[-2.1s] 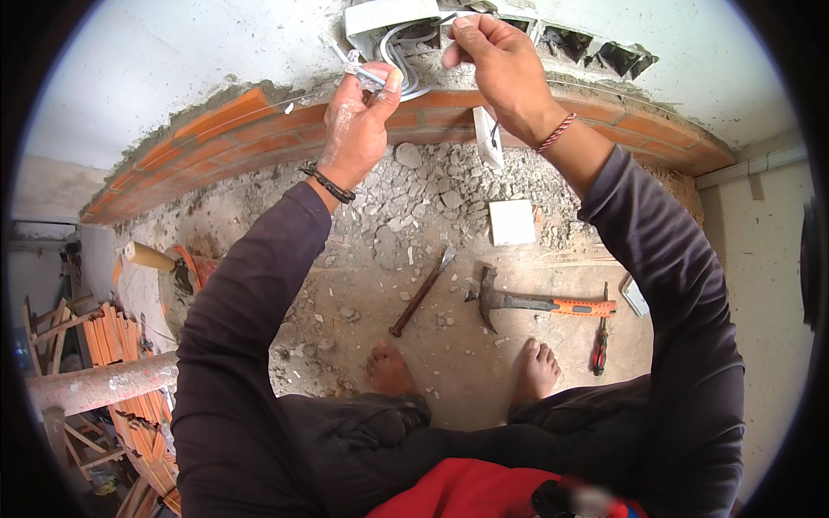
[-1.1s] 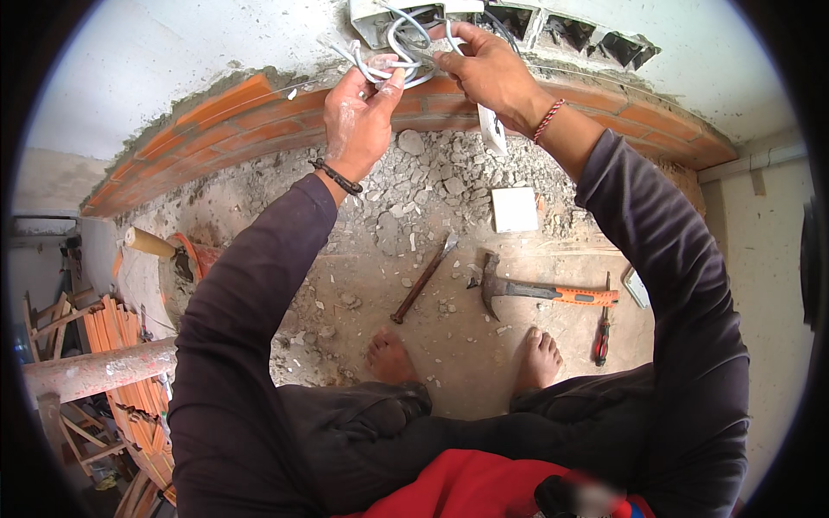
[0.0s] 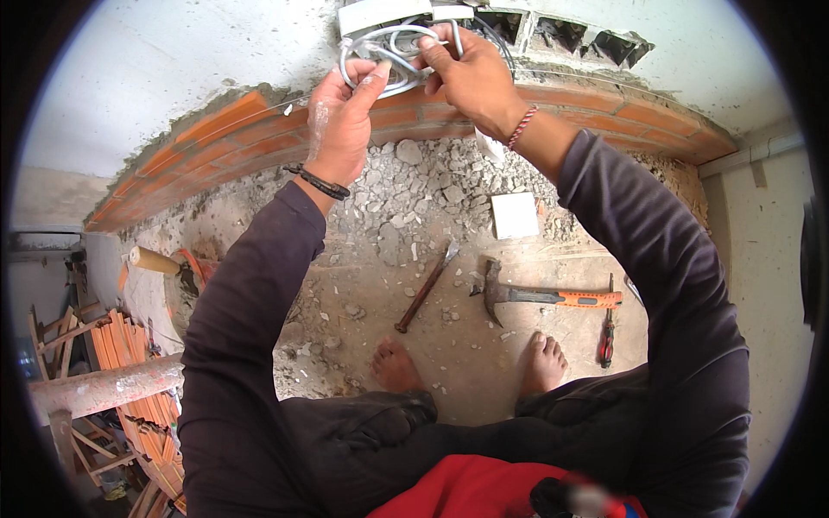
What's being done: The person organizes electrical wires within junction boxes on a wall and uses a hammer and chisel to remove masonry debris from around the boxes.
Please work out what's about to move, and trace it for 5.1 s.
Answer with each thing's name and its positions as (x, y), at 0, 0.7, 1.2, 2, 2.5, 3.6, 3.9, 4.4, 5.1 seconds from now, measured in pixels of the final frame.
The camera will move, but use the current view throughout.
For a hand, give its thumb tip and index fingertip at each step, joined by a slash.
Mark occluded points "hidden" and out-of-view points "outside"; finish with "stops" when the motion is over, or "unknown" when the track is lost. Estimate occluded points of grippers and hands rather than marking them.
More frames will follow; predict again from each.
bundle of grey-white cables: (392, 58) (394, 42) (385, 69) (407, 49) (412, 51) (395, 60) (385, 56) (390, 69) (391, 76)
left hand: (379, 71)/(380, 66) (403, 57)/(385, 41) (366, 47)/(367, 40) (395, 22)/outside (399, 33)/(415, 3) (400, 64)/(398, 30) (404, 61)/(384, 40) (418, 84)/(392, 67) (408, 98)/(385, 85)
right hand: (420, 44)/(418, 53) (429, 34)/(425, 58) outside/(458, 17) (465, 2)/(459, 28) (456, 22)/(451, 43) (413, 44)/(419, 63) (417, 49)/(442, 58) (448, 30)/(447, 23) (456, 23)/(450, 7)

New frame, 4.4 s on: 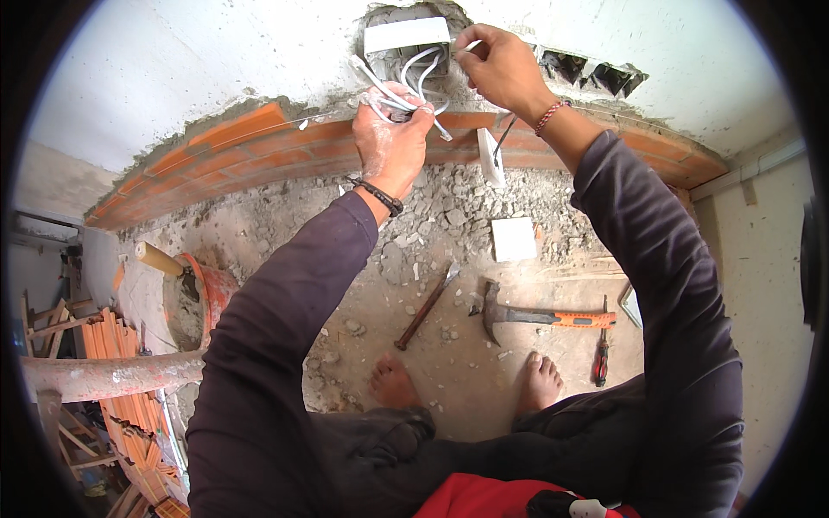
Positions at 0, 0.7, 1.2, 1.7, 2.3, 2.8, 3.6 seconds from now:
bundle of grey-white cables: (405, 93) (407, 100) (397, 120) (398, 122) (402, 97) (410, 92) (390, 100)
left hand: (431, 109)/(408, 92) (420, 122)/(400, 108) (420, 136)/(407, 120) (431, 144)/(415, 139) (390, 103)/(396, 100) (444, 193)/(441, 159) (312, 80)/(297, 54)
right hand: (460, 60)/(459, 53) (467, 54)/(462, 38) (421, 94)/(400, 76) (416, 75)/(416, 73) (418, 75)/(406, 66) (414, 71)/(394, 66) (397, 75)/(385, 86)

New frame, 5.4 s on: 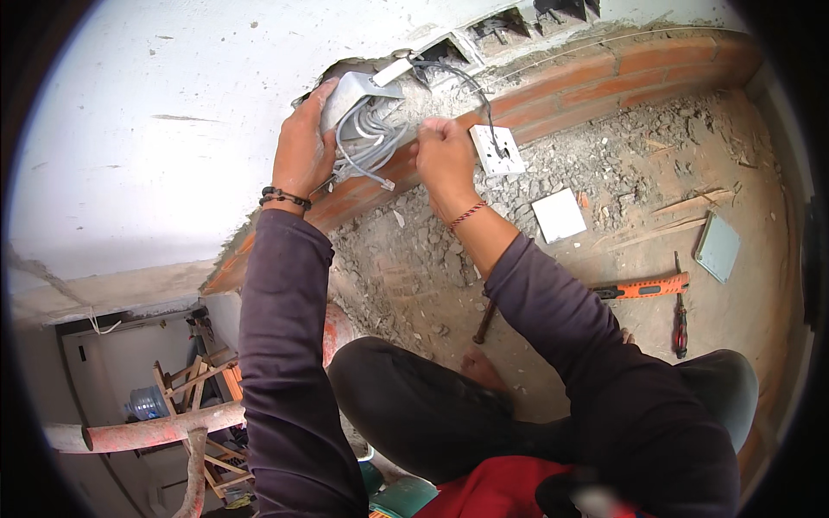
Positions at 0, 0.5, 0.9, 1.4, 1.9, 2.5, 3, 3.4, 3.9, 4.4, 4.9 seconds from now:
bundle of grey-white cables: (367, 139) (367, 139) (367, 139) (367, 139) (366, 134) (349, 113) (358, 151) (343, 171) (344, 161) (356, 149) (306, 185)
left hand: (328, 127)/(333, 83) (355, 185)/(358, 180) (360, 149)/(344, 148) (363, 125)/(362, 134) (357, 126)/(361, 127) (359, 121)/(365, 126) (359, 127)/(362, 131) (375, 134)/(366, 134) (368, 127)/(360, 125) (373, 133)/(363, 131) (354, 125)/(359, 129)
right hand: (420, 124)/(412, 128) (426, 129)/(426, 135) (410, 92)/(433, 83) (407, 88)/(428, 75) (412, 134)/(395, 107) (381, 105)/(367, 95) (402, 139)/(388, 132) (381, 159)/(358, 154) (391, 133)/(371, 119) (372, 114)/(371, 122) (347, 80)/(345, 107)

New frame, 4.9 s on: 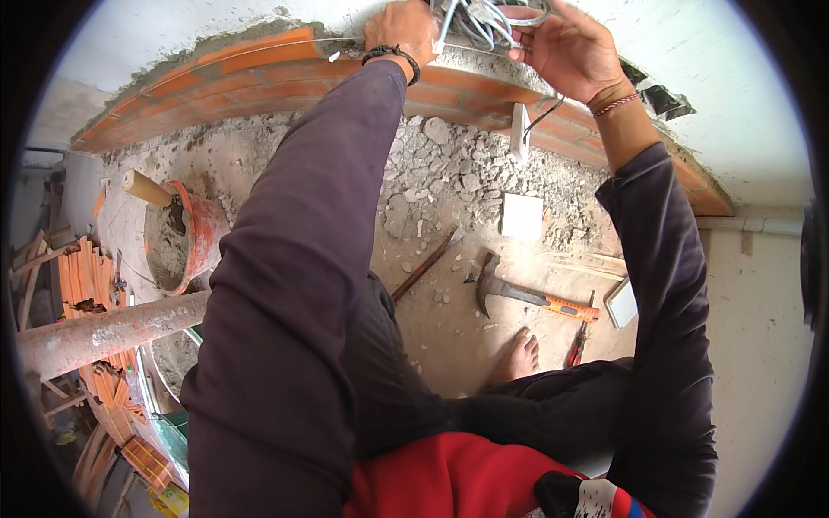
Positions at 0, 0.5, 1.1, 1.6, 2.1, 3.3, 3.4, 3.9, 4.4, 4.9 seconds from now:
bundle of grey-white cables: (477, 22) (480, 51) stops
left hand: (427, 18)/(419, 26) (436, 23)/(424, 19) (430, 23)/(421, 18) (423, 15)/(411, 18) (418, 27)/(395, 1) (435, 19)/(416, 11) (433, 23)/(410, 20) (418, 16)/(406, 16) (423, 11)/(415, 20) (427, 10)/(420, 12)
right hand: outside/(506, 4) (515, 22)/(508, 30) (523, 35)/(524, 35) (525, 40)/(529, 41) (558, 53)/(558, 52) (524, 38)/(533, 43) (521, 39)/(527, 43) (523, 30)/(523, 34) (529, 27)/(533, 33) (533, 28)/(537, 32)

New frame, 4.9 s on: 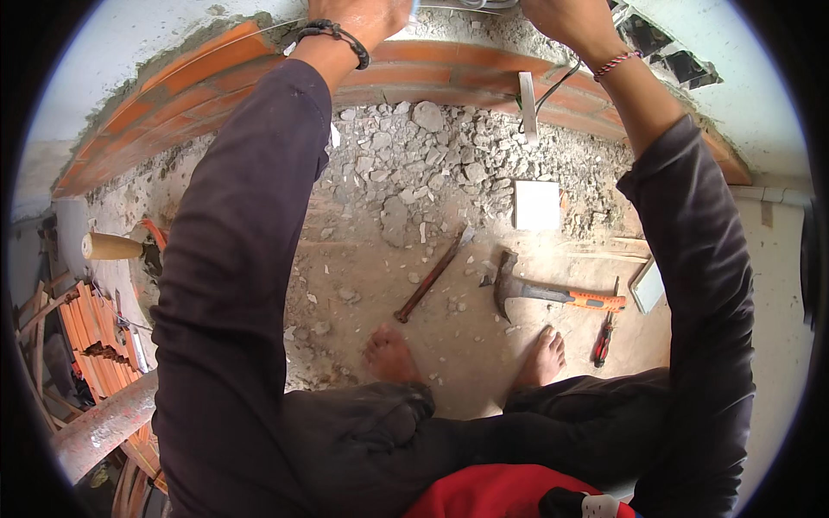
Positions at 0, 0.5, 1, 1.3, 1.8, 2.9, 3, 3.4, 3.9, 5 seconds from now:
rusty steel chisel: (434, 273) (434, 273) (434, 273) (434, 273) (434, 273) (432, 270) (430, 269) (427, 259) (484, 87) (506, 52)
claw hammer with orange handle: (552, 294) (552, 294) (552, 294) (552, 294) (552, 294) (552, 294) (550, 292) (535, 291) (538, 273) (500, 190)
left hand: outside outside (459, 69)/(436, 30) (526, 63)/(496, 18) (466, 47)/(436, 37) (441, 267)/(409, 260) (441, 268)/(415, 261) (430, 244)/(414, 244) (462, 34)/(486, 56) (493, 17)/(506, 17)
right hand: outside outside outside outside outside (583, 286)/(580, 269) (568, 303)/(567, 282) (549, 306)/(556, 289) (543, 309)/(541, 278) (514, 230)/(504, 230)

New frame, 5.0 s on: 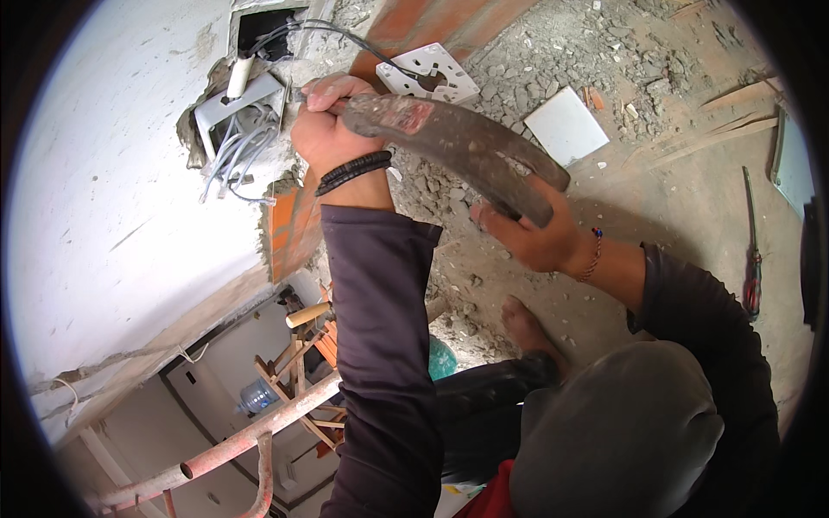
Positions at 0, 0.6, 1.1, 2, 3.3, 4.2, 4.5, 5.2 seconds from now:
rusty steel chisel: (330, 106) (329, 110) (340, 127) (325, 131) (327, 124) (336, 128) (346, 145) (333, 109)
claw hammer with orange handle: (477, 171) (460, 179) (478, 185) (503, 246) (480, 236) (459, 186) (470, 205) (494, 159)
left hand: (310, 79)/(301, 87) (309, 87)/(302, 93) (306, 110)/(329, 105) (301, 105)/(298, 121) (300, 95)/(303, 108) (308, 98)/(333, 111) (312, 121)/(341, 132) (308, 85)/(305, 92)
right hand: (480, 222)/(490, 216) (483, 218)/(497, 214) (493, 231)/(500, 223) (492, 239)/(495, 232) (506, 248)/(515, 238) (494, 222)/(503, 216) (512, 230)/(516, 214) (489, 213)/(494, 205)

